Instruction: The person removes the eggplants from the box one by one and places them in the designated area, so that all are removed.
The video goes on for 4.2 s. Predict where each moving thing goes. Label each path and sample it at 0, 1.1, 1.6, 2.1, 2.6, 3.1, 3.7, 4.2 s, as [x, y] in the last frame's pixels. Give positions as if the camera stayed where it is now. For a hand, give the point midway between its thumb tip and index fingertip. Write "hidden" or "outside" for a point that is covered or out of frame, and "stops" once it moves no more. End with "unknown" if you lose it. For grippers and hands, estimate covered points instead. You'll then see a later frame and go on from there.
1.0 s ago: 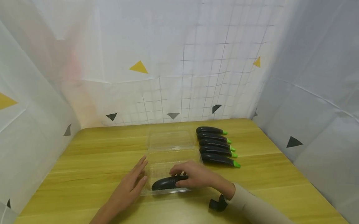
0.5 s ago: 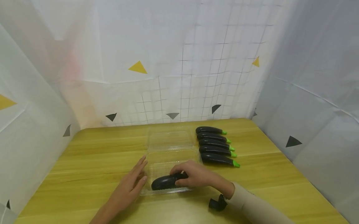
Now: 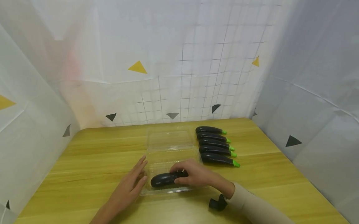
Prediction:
dark purple eggplant: [169, 179] [170, 170] [171, 168] [174, 165] [178, 163] [182, 161] [189, 160] [195, 159]
right hand: [176, 178] [178, 170] [179, 168] [181, 165] [185, 163] [189, 162] [195, 161] [202, 161]

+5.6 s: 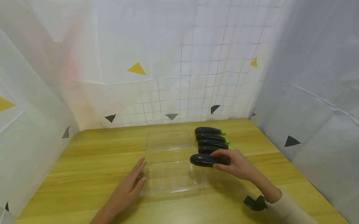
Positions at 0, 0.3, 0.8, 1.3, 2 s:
dark purple eggplant: [209, 161] [212, 161] [218, 160] [219, 162] [220, 167]
right hand: [215, 162] [218, 161] [224, 160] [225, 164] [224, 168]

